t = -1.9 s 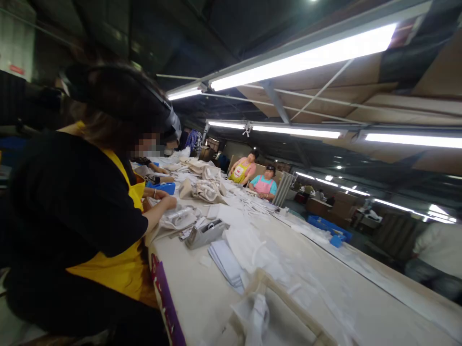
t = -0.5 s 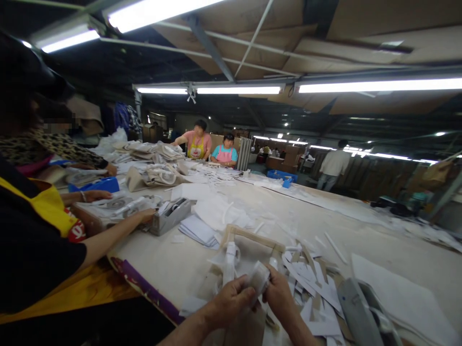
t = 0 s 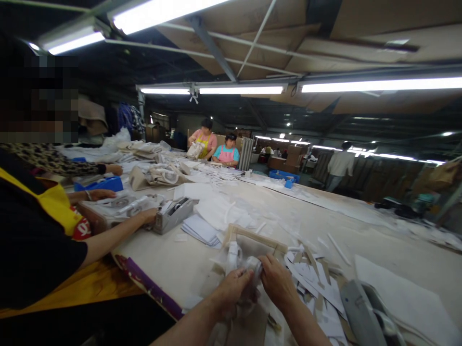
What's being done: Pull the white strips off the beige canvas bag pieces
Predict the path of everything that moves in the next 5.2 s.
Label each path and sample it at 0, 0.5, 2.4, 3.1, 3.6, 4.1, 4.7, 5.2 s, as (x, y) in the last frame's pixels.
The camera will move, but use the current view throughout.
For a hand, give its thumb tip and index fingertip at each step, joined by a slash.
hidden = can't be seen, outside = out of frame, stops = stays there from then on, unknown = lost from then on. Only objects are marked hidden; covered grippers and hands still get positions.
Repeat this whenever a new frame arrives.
white foam wrapping sheet: (253, 268) (258, 266) (258, 269) (265, 274) (261, 284) (258, 286) (254, 290) (254, 295)
left hand: (256, 269)/(258, 278) (257, 277)/(260, 274) (260, 267)/(262, 269) (262, 269)/(261, 271) (265, 275)/(261, 281) (264, 275)/(263, 282) (265, 277)/(263, 286) (265, 283)/(263, 290)
right hand: (265, 269)/(257, 264) (263, 268)/(258, 271) (257, 263)/(260, 275) (271, 278)/(275, 284) (260, 283)/(262, 282) (256, 289)/(259, 294) (306, 296)/(302, 288) (305, 285)/(298, 283)

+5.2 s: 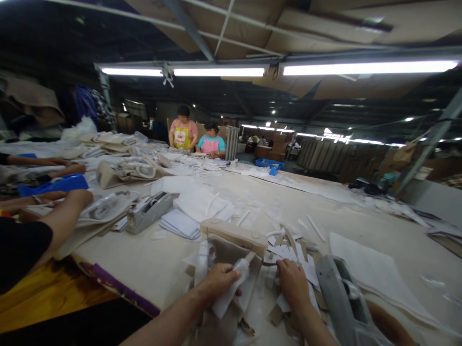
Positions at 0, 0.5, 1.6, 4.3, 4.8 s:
white and brown cardboard strip: (280, 258) (260, 297) (249, 273) hidden hidden
left hand: (243, 274)/(241, 280) (239, 275)/(241, 279) (237, 285)/(239, 281) unknown
right hand: (284, 268)/(278, 267) (267, 307)/(262, 310) (248, 285)/(245, 288) unknown

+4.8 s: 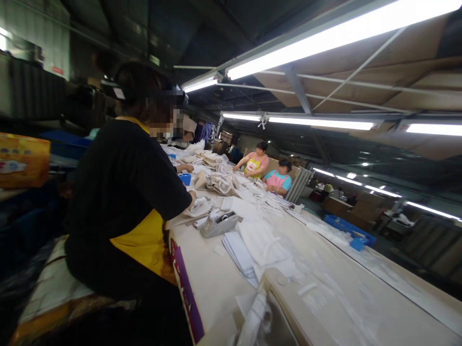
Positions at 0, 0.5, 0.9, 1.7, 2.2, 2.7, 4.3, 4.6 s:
beige canvas bag: hidden outside outside outside (288, 343) (290, 345) (285, 344) outside

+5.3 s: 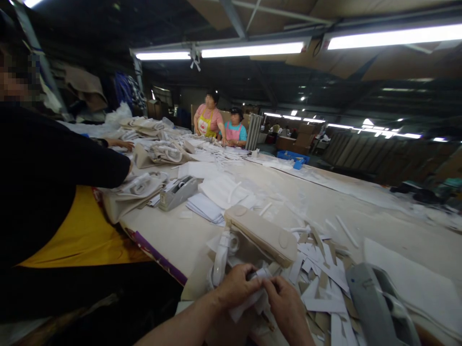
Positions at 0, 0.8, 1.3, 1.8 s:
white foam wrapping sheet: (249, 295) (249, 294) (264, 276) (249, 287)
right hand: (266, 278)/(265, 291) (270, 289)/(266, 289) unknown

